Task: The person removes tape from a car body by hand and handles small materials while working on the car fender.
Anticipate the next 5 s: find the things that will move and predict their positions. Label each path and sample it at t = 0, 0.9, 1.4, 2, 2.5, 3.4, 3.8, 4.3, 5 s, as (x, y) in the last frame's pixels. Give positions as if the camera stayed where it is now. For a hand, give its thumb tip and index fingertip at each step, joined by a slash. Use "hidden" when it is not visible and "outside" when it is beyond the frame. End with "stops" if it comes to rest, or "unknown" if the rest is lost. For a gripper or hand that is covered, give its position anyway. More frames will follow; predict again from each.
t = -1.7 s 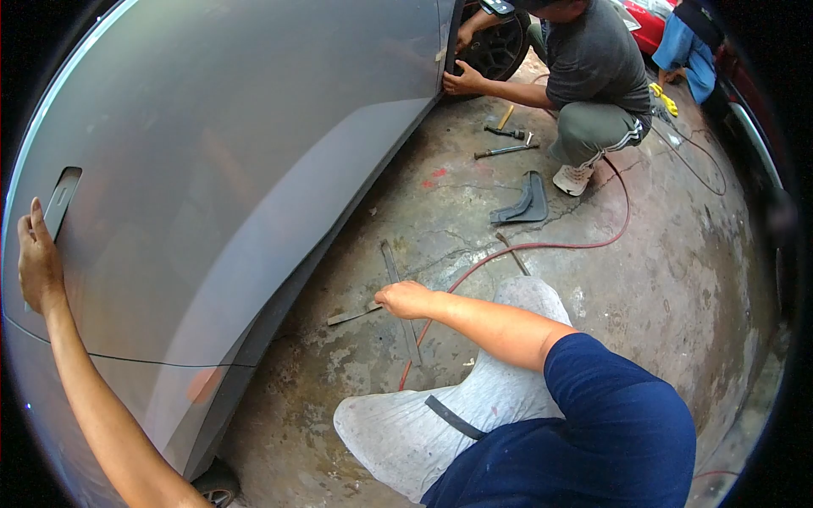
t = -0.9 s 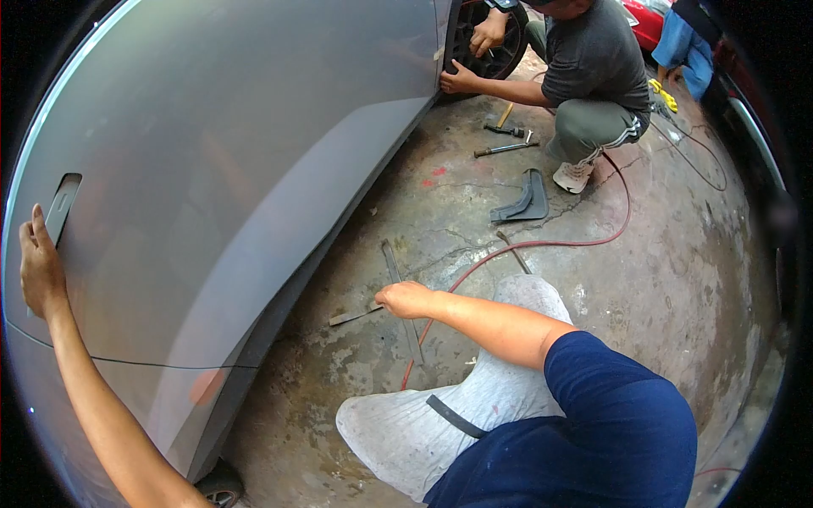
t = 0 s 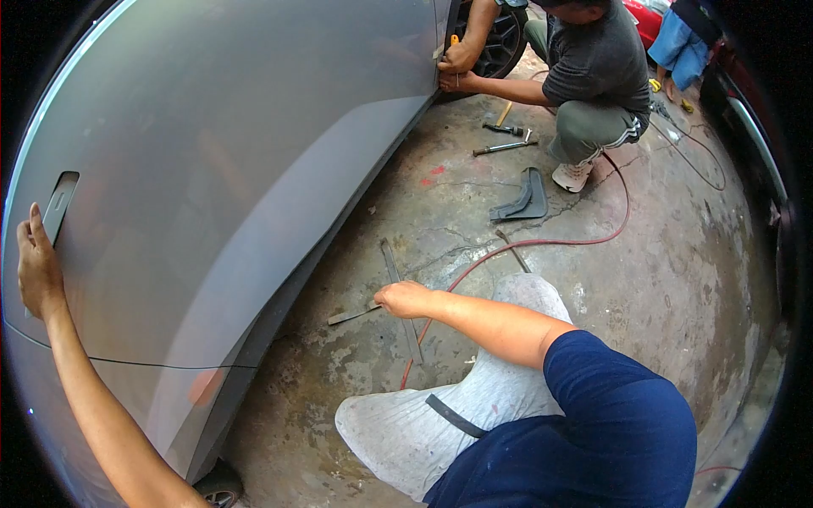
right hand: (386, 306)/(381, 304) (384, 304)/(382, 304) (385, 305)/(382, 304) (388, 307)/(383, 305) (388, 307)/(383, 306) (388, 308)/(383, 306) (388, 309)/(384, 307) (379, 328)/(377, 327) (369, 297)/(374, 296)

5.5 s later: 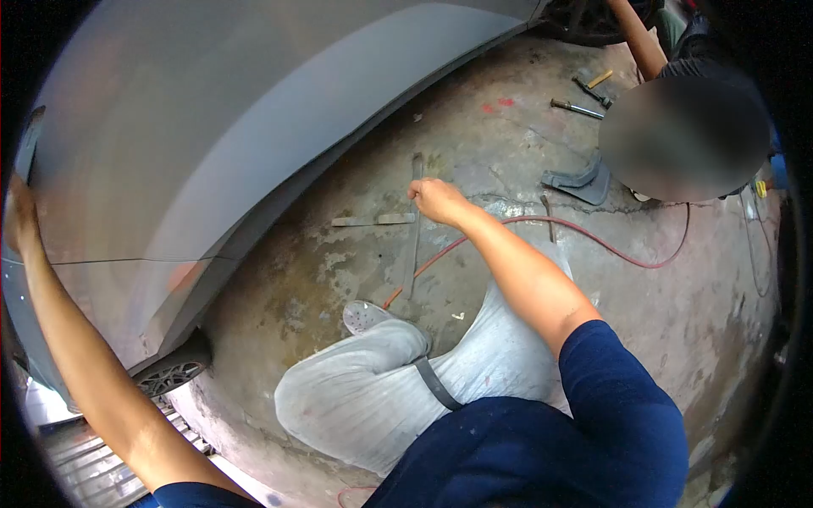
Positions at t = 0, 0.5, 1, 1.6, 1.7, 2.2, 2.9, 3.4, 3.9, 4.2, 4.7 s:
small wad of tape: (414, 196) (447, 210) (447, 210) (449, 199) (450, 198) (421, 224) (417, 234) (411, 232) (405, 227) (410, 223) (410, 235)
right hand: (416, 196)/(412, 195) (451, 212)/(448, 212) (448, 215)/(445, 212) (454, 203)/(452, 204) (454, 205)/(452, 205) (427, 227)/(413, 211) (415, 233)/(397, 222) (420, 240)/(407, 217) (408, 247)/(409, 223) (409, 244)/(412, 229) (409, 243)/(419, 243)

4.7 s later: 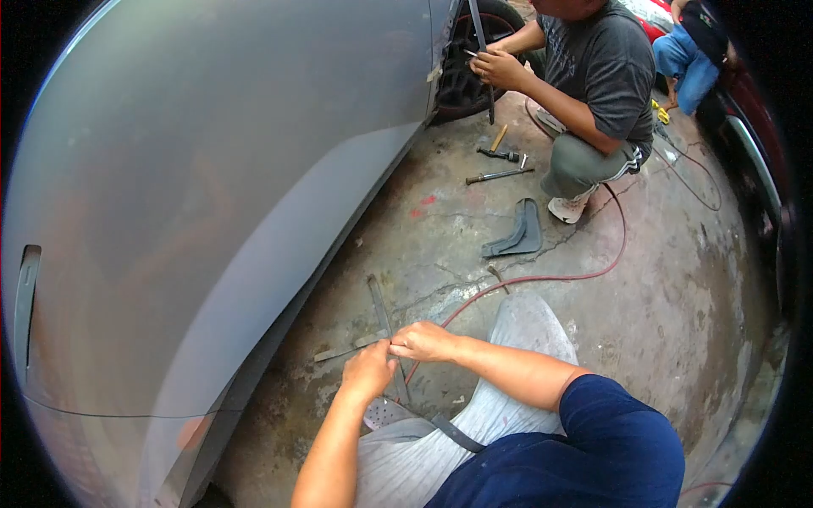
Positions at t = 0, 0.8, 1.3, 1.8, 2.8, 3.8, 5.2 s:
left hand: (396, 365)/(386, 348) (385, 344)/(381, 343) (391, 345)/(383, 354) (401, 350)/(388, 340) (383, 341)/(378, 320) (388, 345)/(385, 319) (394, 341)/(387, 339)
right hand: (392, 352)/(400, 349) (386, 346)/(398, 348) (393, 350)/(393, 340) (392, 333)/(398, 333) (390, 350)/(391, 340) (391, 336)/(394, 335) (388, 335)/(399, 339)

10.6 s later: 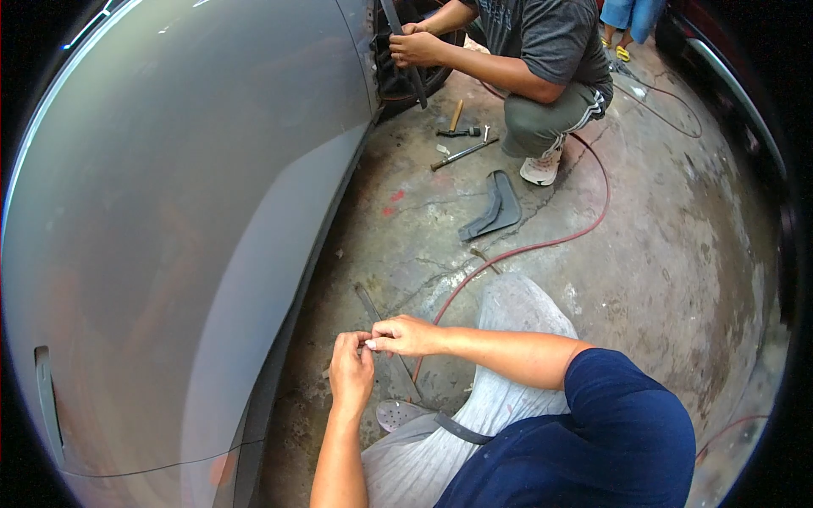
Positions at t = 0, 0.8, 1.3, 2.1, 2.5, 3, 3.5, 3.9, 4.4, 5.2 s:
small wad of tape: (368, 343) (382, 330) (382, 338) (373, 345) (371, 348) (368, 343) (374, 328) (376, 325) (362, 348) hidden
left hand: (367, 348)/(366, 337) (372, 355)/(376, 329) (378, 353)/(379, 339) (381, 354)/(372, 344) (383, 352)/(367, 347) (379, 345)/(369, 342) (374, 344)/(375, 325) (342, 335)/(342, 341) (85, 414)/(72, 407) unknown
right hand: (370, 345)/(377, 345) (377, 340)/(385, 332) (385, 341)/(381, 335) (379, 347)/(385, 346) (374, 346)/(388, 351) (371, 340)/(385, 348) (373, 333)/(377, 337) (376, 326)/(377, 326) (360, 346)/(362, 352) (355, 368)/(356, 370)

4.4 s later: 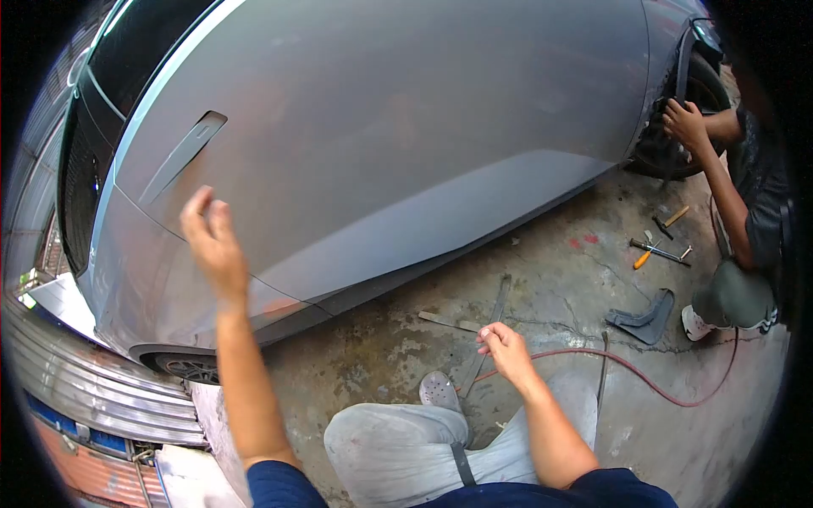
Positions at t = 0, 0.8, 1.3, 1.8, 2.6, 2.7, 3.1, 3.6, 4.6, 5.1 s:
left hand: (220, 203)/(208, 188) (170, 149)/(162, 153) (193, 153)/(171, 145) (178, 153)/(165, 156) (172, 145)/(163, 156) (170, 146)/(162, 158) (179, 157)/(160, 153) (183, 153)/(162, 149) (184, 155)/(166, 151) (177, 152)/(163, 146)
right hand: (485, 332)/(480, 336) (470, 346)/(466, 346) (514, 343)/(513, 345) (462, 318)/(472, 328) (440, 415)/(442, 409) (456, 404)/(457, 398) (470, 388)/(476, 381) (460, 386)/(477, 385) stops

